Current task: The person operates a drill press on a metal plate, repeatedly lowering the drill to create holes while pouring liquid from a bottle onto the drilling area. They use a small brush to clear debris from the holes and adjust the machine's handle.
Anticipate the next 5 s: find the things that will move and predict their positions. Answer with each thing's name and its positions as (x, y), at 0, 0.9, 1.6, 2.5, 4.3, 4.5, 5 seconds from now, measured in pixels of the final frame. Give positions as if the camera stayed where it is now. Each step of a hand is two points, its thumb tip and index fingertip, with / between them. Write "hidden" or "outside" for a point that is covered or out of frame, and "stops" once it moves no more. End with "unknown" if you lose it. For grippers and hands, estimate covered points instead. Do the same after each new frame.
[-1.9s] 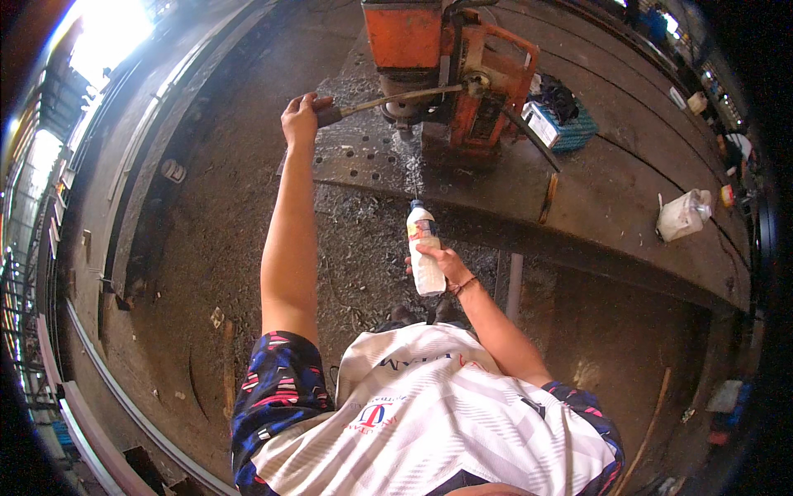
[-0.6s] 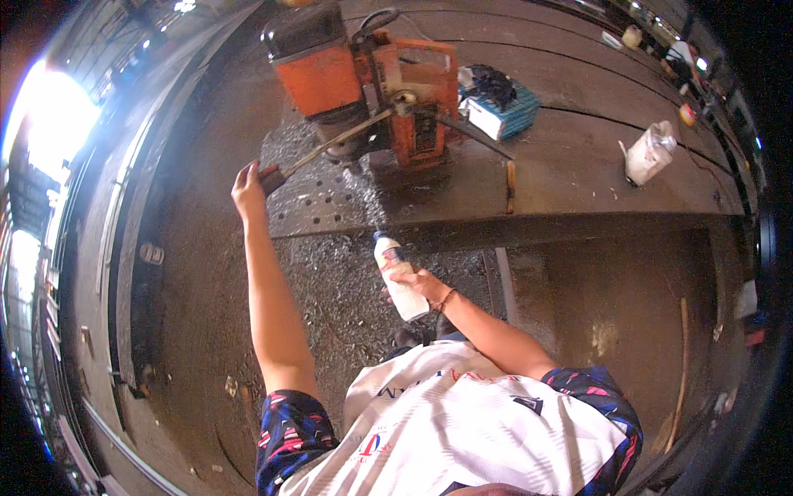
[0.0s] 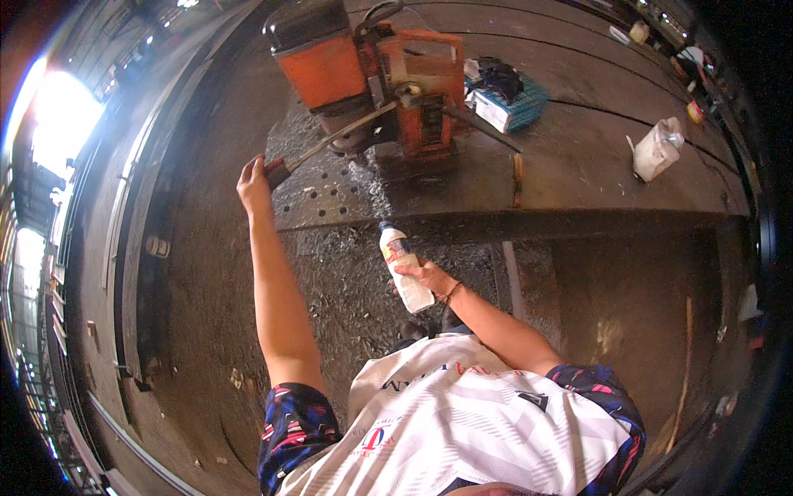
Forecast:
plastic bottle of milky coolant: (405, 268) (399, 272) (410, 266) (411, 257) stops
left hand: (258, 159)/(264, 154) (260, 175)/(261, 165) (285, 162)/(274, 166) (308, 175)/(276, 159) (303, 183)/(286, 164) (298, 182)/(282, 163) (298, 183)/(283, 173)
right hand: (398, 269)/(393, 265) (394, 260)/(387, 264) (405, 266)/(398, 267) (408, 253)/(402, 259) stops

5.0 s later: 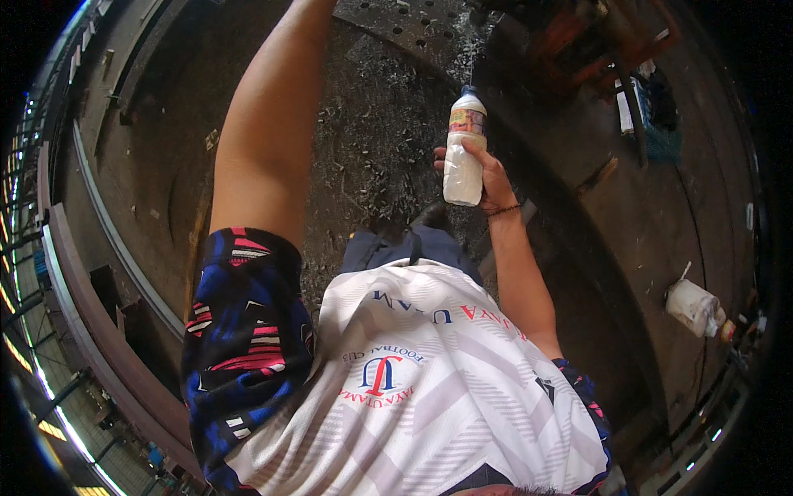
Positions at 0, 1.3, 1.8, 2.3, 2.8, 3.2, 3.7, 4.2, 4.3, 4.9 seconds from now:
right hand: (469, 142)/(451, 141) (467, 151)/(452, 144) (462, 149)/(449, 137) (463, 145)/(451, 130) (460, 159)/(450, 147) (456, 155)/(447, 143) (461, 155)/(450, 141) stops

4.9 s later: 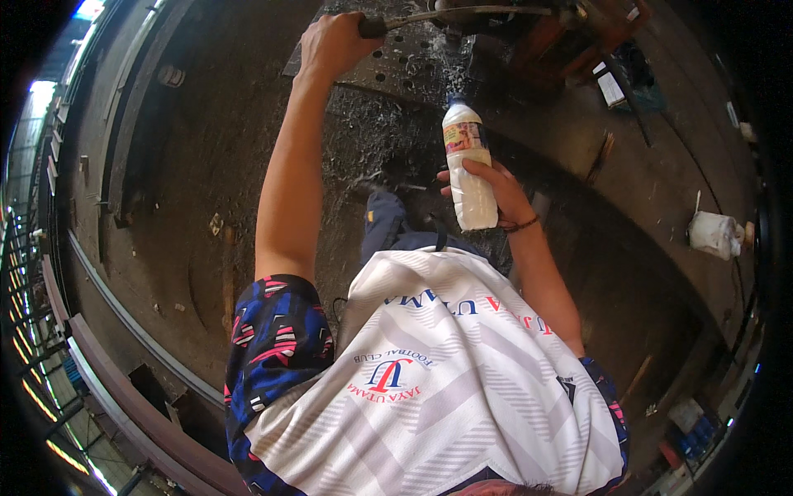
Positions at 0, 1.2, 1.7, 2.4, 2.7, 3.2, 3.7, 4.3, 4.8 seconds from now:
plastic bottle of milky coolant: (468, 166) (469, 171) (469, 173) (467, 176) (453, 175) (456, 172) (459, 172) (462, 170) (452, 174)
drill press feed handle: (456, 11) (461, 13) (483, 14) (522, 29) (523, 26) (533, 30) (535, 33) (513, 31) (502, 19)
left hand: (381, 37)/(363, 27) (389, 41)/(371, 26) (419, 46)/(382, 36) (485, 44)/(469, 35) (486, 39)/(473, 28) (496, 41)/(480, 30) (497, 49)/(472, 41) (477, 46)/(455, 41) (453, 34)/(424, 29)
right hand: (469, 160)/(456, 156) (470, 167)/(456, 164) (470, 168)/(458, 165) (467, 170)/(456, 170) (451, 169)/(444, 167) (452, 168)/(451, 161) (455, 170)/(453, 163) (461, 166)/(448, 162) (444, 169)/(439, 161)

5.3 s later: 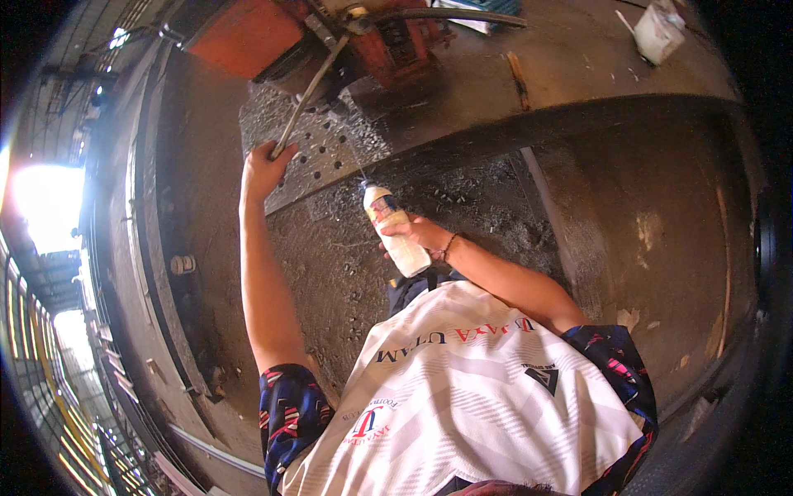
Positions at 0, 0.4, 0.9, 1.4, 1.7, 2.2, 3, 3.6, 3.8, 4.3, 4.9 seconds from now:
right hand: (384, 233)/(380, 226) (385, 231)/(382, 222) (391, 227)/(387, 221) stops

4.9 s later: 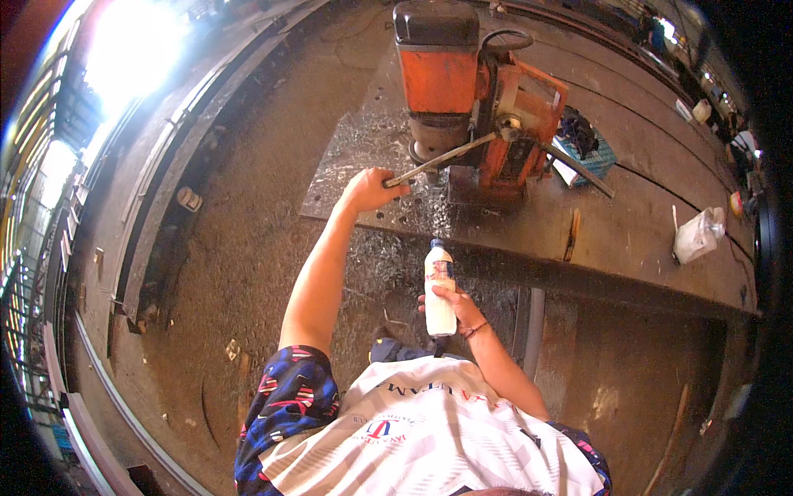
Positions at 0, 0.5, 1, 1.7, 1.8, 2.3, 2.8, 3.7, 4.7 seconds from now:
plastic bottle of milky coolant: (440, 289) (439, 290) (438, 291) (439, 291) (439, 290) (447, 279) (434, 285) (419, 273) (385, 272)
small wooden brush: (572, 234) (572, 234) (572, 234) (572, 234) (572, 234) (572, 234) (578, 227) (448, 234) (393, 219)
left hand: (409, 190)/(389, 189) (410, 189)/(390, 188) (409, 191)/(392, 188) (408, 191)/(391, 188) (409, 191)/(392, 188) (428, 241)/(399, 212) (444, 290)/(442, 289) (420, 261)/(431, 272) (378, 263)/(396, 275)
right hand: (435, 288)/(430, 285) (436, 290)/(428, 287) (435, 290)/(429, 285) (434, 289)/(427, 285) (434, 290)/(428, 285) (442, 282)/(446, 268) (556, 233)/(565, 234) (452, 264)/(463, 249) (396, 242)/(398, 238)

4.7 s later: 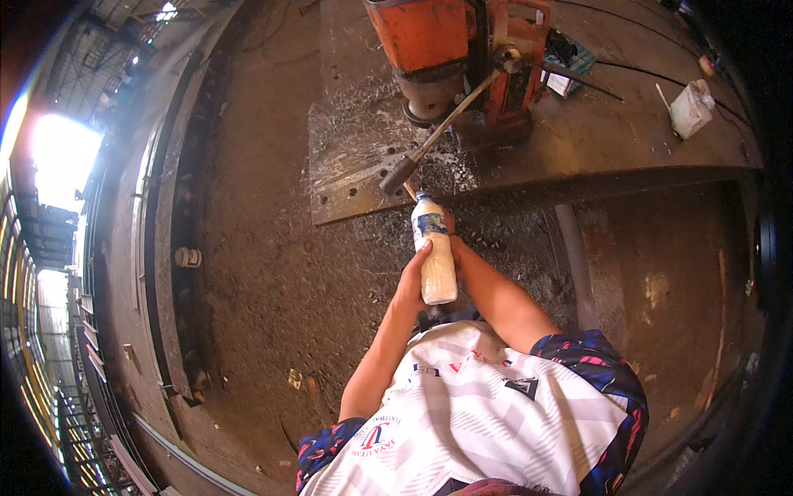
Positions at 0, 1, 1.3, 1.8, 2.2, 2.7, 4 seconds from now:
plastic bottle of milky coolant: (434, 249) (449, 241) (462, 238) (449, 248) (440, 249) (434, 242) (485, 224)
small wooden brush: (410, 190) (426, 174) (414, 197) (399, 244) (471, 177) (535, 182) (567, 128)
left hand: (424, 244)/(445, 247) (445, 234)/(467, 237) (446, 237)/(468, 241) (441, 241)/(462, 246) (433, 245)/(459, 248) (427, 237)/(449, 237) (396, 131)/(387, 146)
right hand: (420, 211)/(419, 206) (438, 192)/(438, 184) (425, 218)/(424, 205) (443, 239)/(438, 230) (455, 209)/(460, 198) (522, 206)/(533, 194) (482, 227)/(479, 224)

